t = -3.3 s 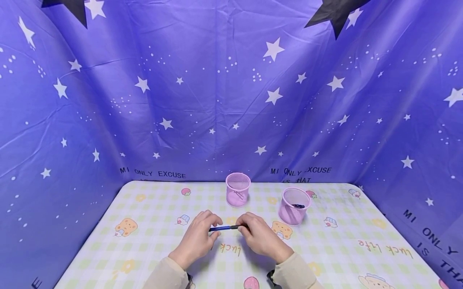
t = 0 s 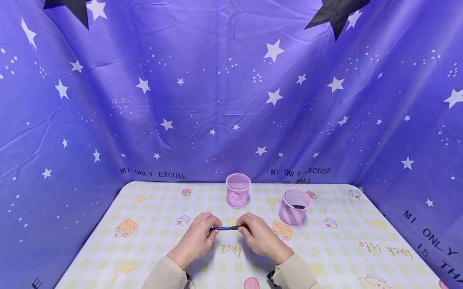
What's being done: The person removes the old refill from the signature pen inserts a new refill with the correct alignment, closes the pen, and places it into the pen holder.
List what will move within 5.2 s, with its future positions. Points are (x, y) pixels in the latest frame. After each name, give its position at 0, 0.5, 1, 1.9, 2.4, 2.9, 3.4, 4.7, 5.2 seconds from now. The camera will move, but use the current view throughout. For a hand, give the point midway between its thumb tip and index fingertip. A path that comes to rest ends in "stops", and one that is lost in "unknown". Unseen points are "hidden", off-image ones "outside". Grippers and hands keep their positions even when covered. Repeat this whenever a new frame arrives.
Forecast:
blue pen barrel: (219, 229) (218, 228) (217, 227) (216, 227) (213, 226) (210, 225) (207, 223) (202, 224) (206, 230)
left hand: (225, 231) (224, 230) (224, 230) (222, 230) (219, 228) (217, 227) (214, 225) (208, 226) (210, 232)

